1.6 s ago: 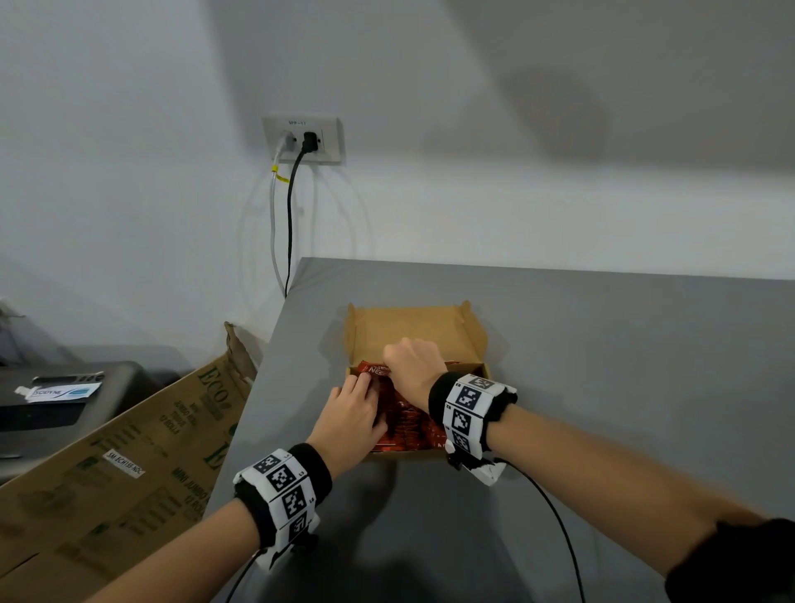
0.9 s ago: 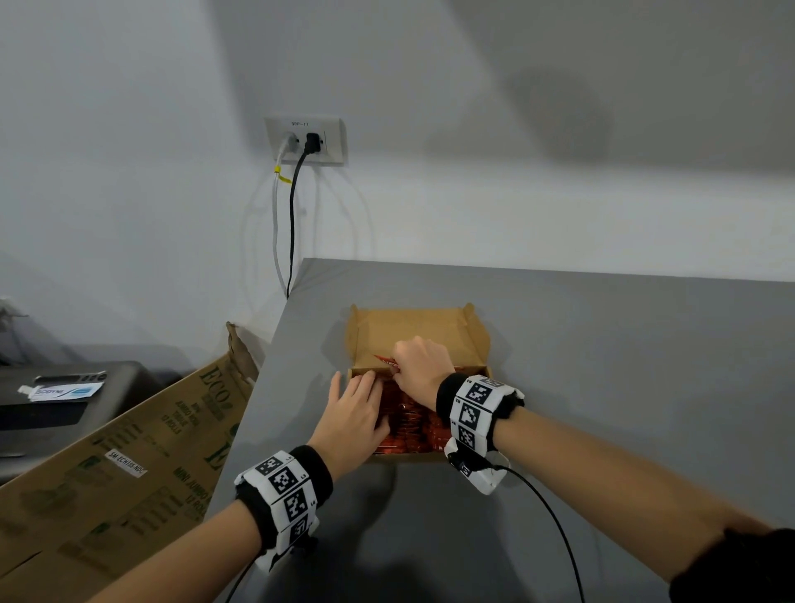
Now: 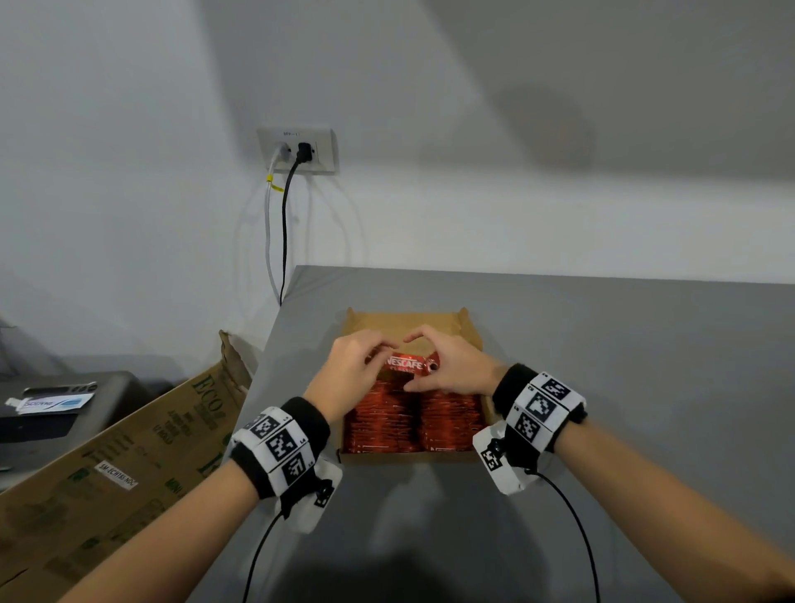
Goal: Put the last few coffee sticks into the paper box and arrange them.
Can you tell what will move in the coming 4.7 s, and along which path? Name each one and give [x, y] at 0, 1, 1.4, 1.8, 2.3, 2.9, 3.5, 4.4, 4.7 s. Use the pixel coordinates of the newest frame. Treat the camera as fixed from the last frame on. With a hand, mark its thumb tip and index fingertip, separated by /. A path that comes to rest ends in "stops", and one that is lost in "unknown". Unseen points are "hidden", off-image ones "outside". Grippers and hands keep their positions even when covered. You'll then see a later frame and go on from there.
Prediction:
red Nescafe coffee stick: [410, 363] [442, 366] [493, 367] [486, 369] hidden hidden hidden [409, 378] [426, 378]
left hand: [391, 348]/[398, 343] [446, 404]/[440, 371] [443, 407]/[440, 377] [440, 410]/[439, 387] [444, 415]/[441, 378] [443, 413]/[442, 375] [438, 368]/[428, 319] [381, 359]/[385, 350] [406, 392]/[413, 379]
right hand: [404, 384]/[404, 345] [458, 366]/[455, 364] [461, 363]/[456, 368] [454, 364]/[450, 372] [453, 367]/[450, 370] [457, 373]/[453, 372] [422, 337]/[390, 333] [424, 388]/[417, 384] [412, 394]/[430, 358]

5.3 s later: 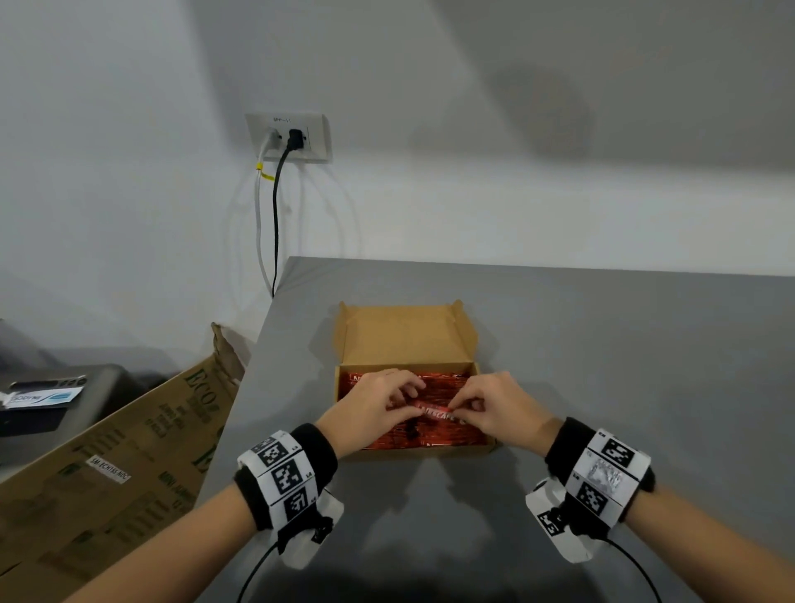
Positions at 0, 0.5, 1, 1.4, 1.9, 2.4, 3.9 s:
red Nescafe coffee stick: [436, 412] [442, 426] [442, 438] hidden hidden hidden hidden
left hand: [421, 410]/[425, 394] [435, 440]/[422, 431] [427, 436]/[422, 430] [433, 440]/[434, 439] [430, 441]/[431, 444] [429, 449]/[432, 443] [397, 440]/[394, 433]
right hand: [449, 413]/[443, 409] [457, 433]/[452, 428] [462, 427]/[460, 437] [463, 429]/[459, 437] [465, 432]/[463, 444] [477, 454]/[467, 442] [475, 431]/[472, 431]

